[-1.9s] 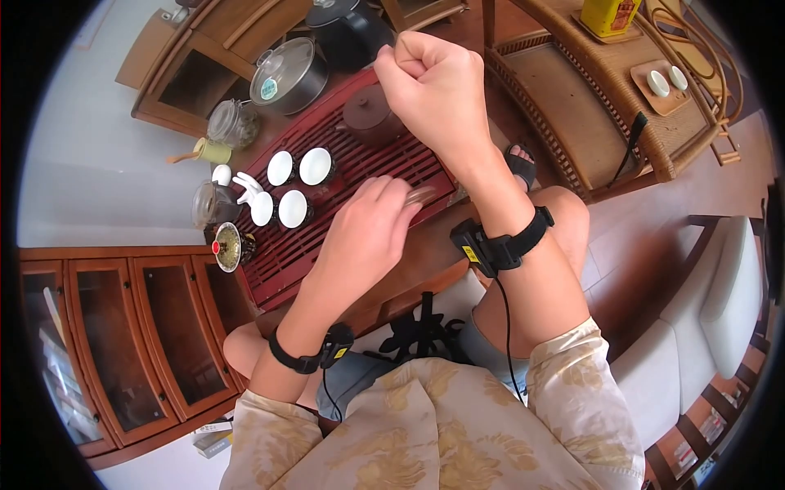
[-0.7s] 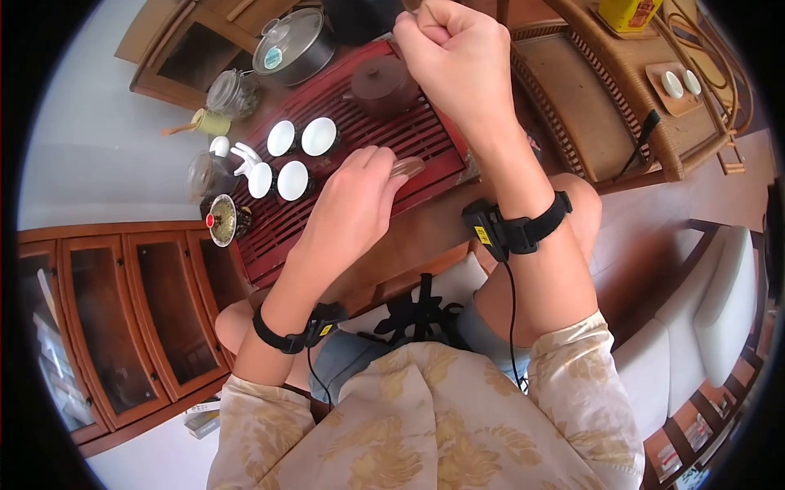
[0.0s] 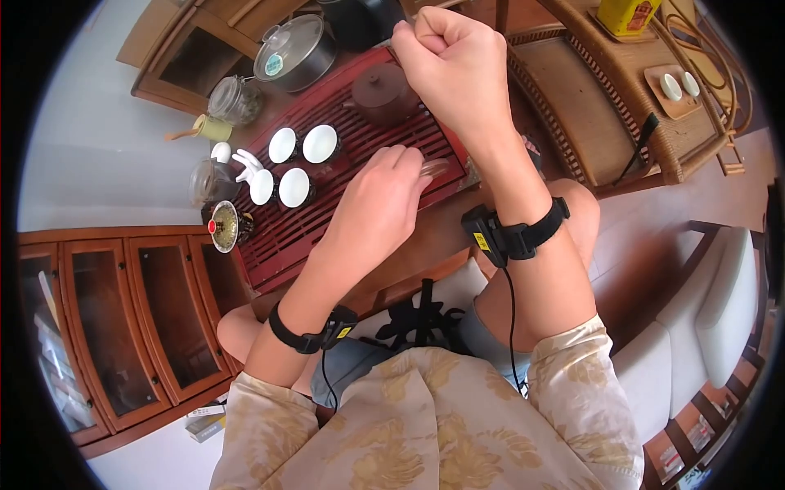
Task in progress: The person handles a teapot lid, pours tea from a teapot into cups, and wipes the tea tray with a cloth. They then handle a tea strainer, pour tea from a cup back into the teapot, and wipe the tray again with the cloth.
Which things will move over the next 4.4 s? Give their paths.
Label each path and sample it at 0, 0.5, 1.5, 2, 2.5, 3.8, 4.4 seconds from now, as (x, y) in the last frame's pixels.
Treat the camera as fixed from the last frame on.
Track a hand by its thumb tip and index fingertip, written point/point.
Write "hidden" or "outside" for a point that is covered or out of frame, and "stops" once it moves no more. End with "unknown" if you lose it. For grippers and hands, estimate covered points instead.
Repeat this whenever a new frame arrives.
folded brown tea cloth: (430, 169) (391, 192) (387, 207) (371, 229) (396, 202) (330, 265) (250, 282)
left hand: (424, 180)/(415, 168) (384, 199)/(392, 188) (364, 210)/(386, 195) (347, 233)/(365, 218) (370, 206)/(396, 192) (313, 271)/(327, 256) (248, 275)/(246, 275)

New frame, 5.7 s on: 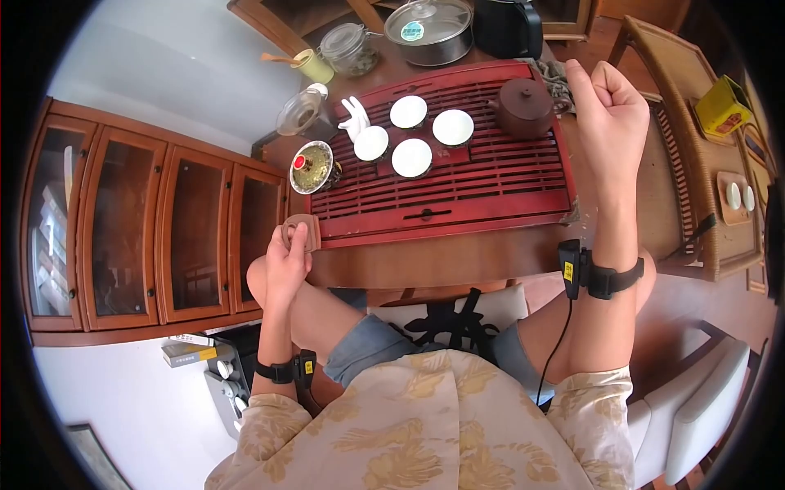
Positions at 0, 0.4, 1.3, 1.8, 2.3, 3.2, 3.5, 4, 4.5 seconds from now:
folded brown tea cloth: (303, 232) (305, 232) (348, 222) (378, 216) (411, 212) (456, 203) (481, 199) (497, 195) (564, 192)
left hand: (302, 222)/(301, 234) (304, 224)/(303, 237) (349, 213)/(342, 229) (382, 207)/(372, 224) (416, 204)/(406, 218) (461, 198)/(443, 211) (487, 194)/(465, 200) (504, 195)/(480, 196) (557, 201)/(561, 185)

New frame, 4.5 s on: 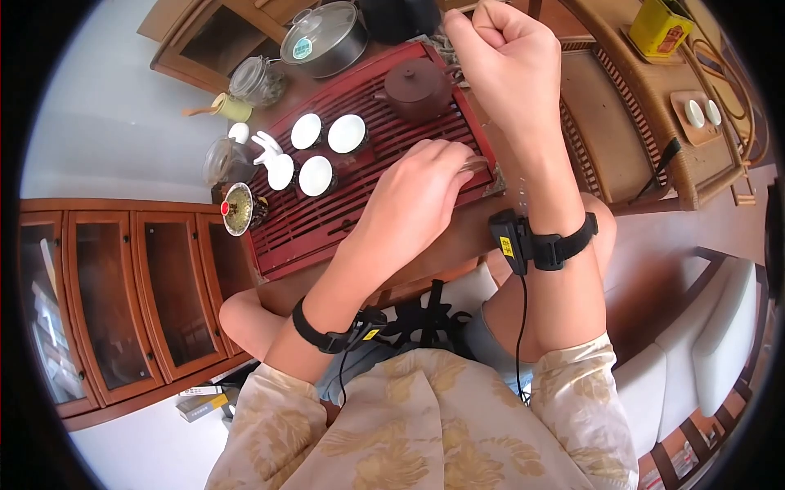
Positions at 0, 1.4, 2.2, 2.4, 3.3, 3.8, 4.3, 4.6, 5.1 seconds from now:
folded brown tea cloth: (472, 164) (476, 165) (389, 202) (418, 182) (392, 194) (478, 170) (448, 189) (396, 207) (402, 197)
left hand: (466, 176)/(467, 158) (462, 177)/(464, 164) (380, 212)/(377, 201) (413, 195)/(415, 177) (383, 203)/(381, 190) (465, 180)/(461, 169) (436, 194)/(433, 186) (388, 215)/(383, 207) (464, 169)/(467, 155)

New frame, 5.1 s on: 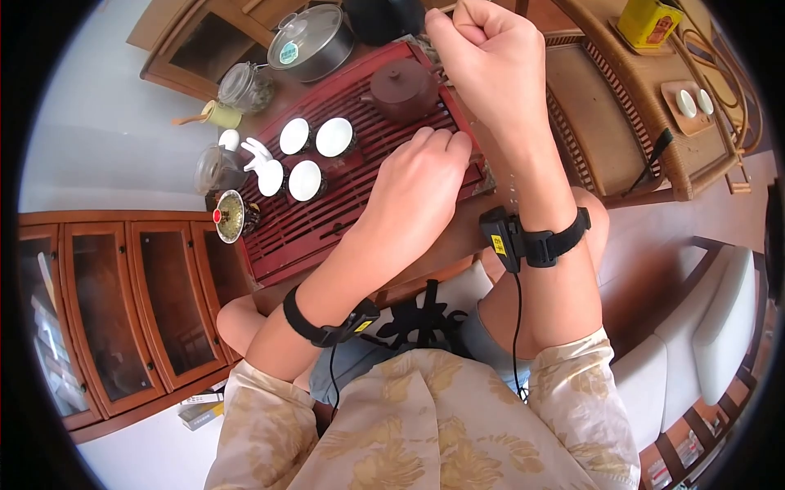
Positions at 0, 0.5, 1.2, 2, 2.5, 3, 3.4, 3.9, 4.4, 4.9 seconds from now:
folded brown tea cloth: (391, 199) (397, 189) (393, 194) (389, 199) (342, 153) (304, 210) (250, 259) (276, 250) (284, 246) (293, 242)
left hand: (452, 168)/(454, 154) (391, 195)/(384, 188) (460, 176)/(454, 168) (383, 208)/(370, 196) (336, 173)/(315, 144) (142, 195)/(134, 186) (114, 217)/(112, 214) (111, 270)/(112, 268) stops
right hand: (434, 14)/(476, 52) (434, 14)/(473, 53) (433, 13)/(475, 52) (387, 46)/(443, 72) (340, 168)/(329, 146) (306, 214)/(295, 209) (253, 263)/(246, 258) (275, 251)/(266, 250) (262, 264)/(258, 258) (297, 246)/(291, 243)

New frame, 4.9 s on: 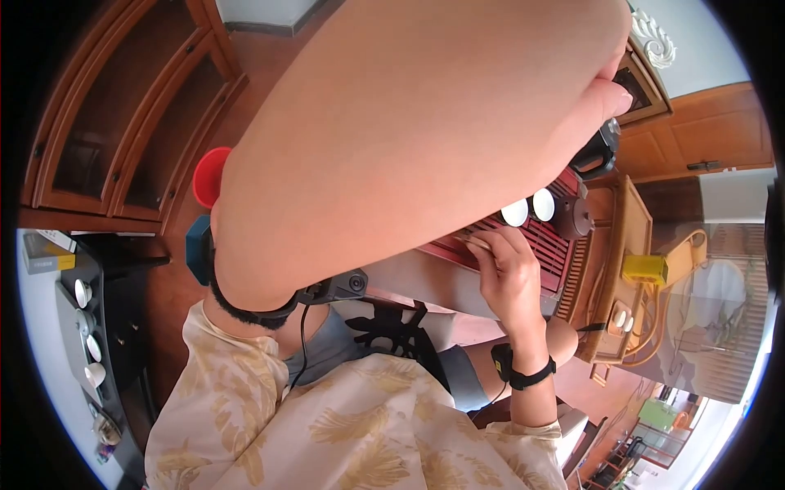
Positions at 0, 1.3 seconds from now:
left hand: (545, 63)/(506, 46) (604, 136)/(594, 118)
right hand: (474, 245)/(474, 239) (473, 274)/(493, 240)

